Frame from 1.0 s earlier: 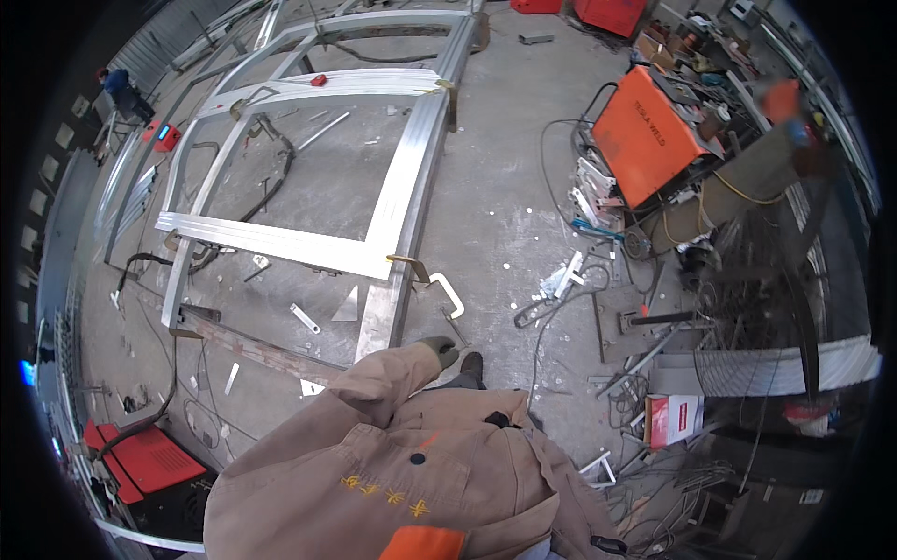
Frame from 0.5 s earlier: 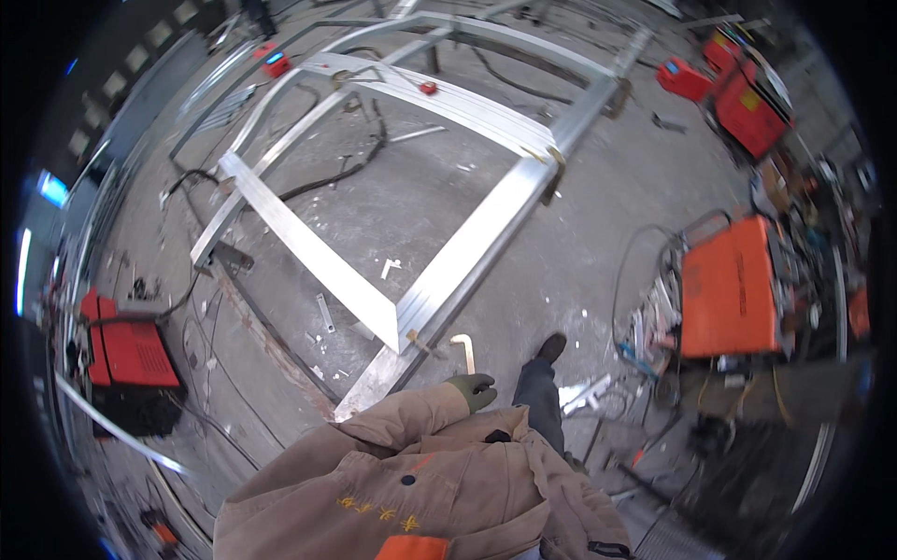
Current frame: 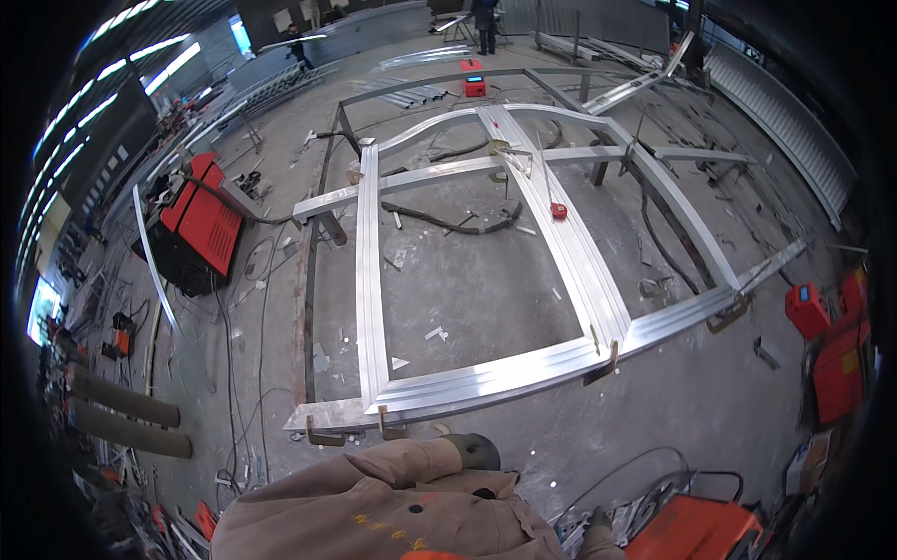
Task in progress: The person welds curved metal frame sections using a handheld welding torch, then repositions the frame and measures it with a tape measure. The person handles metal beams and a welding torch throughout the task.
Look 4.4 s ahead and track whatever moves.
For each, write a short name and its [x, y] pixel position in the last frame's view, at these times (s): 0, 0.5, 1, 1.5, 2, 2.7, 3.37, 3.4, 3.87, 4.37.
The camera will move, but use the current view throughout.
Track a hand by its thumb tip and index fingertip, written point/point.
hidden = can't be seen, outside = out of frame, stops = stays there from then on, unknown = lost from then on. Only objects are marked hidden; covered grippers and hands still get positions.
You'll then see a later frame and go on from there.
red tape measure: [558, 211] [558, 211] [558, 211] [558, 211] [556, 212] [594, 270] [560, 340] [557, 342] [536, 342] [511, 344]
left hand: [478, 459]/[486, 453] [529, 389]/[519, 387] [509, 381]/[492, 383] [531, 415]/[515, 420] [534, 437]/[519, 447] [530, 344]/[514, 350] [562, 292]/[565, 307] [562, 294]/[564, 310] [544, 317]/[538, 328] [521, 316]/[528, 321]
right hand: [602, 499]/[592, 508] [623, 409]/[620, 420] [613, 304]/[613, 310] [567, 229]/[576, 231] [548, 211]/[561, 200] [592, 259]/[592, 257] [558, 319]/[559, 321] [558, 319]/[557, 321] [561, 301]/[556, 320] [585, 259]/[571, 264]

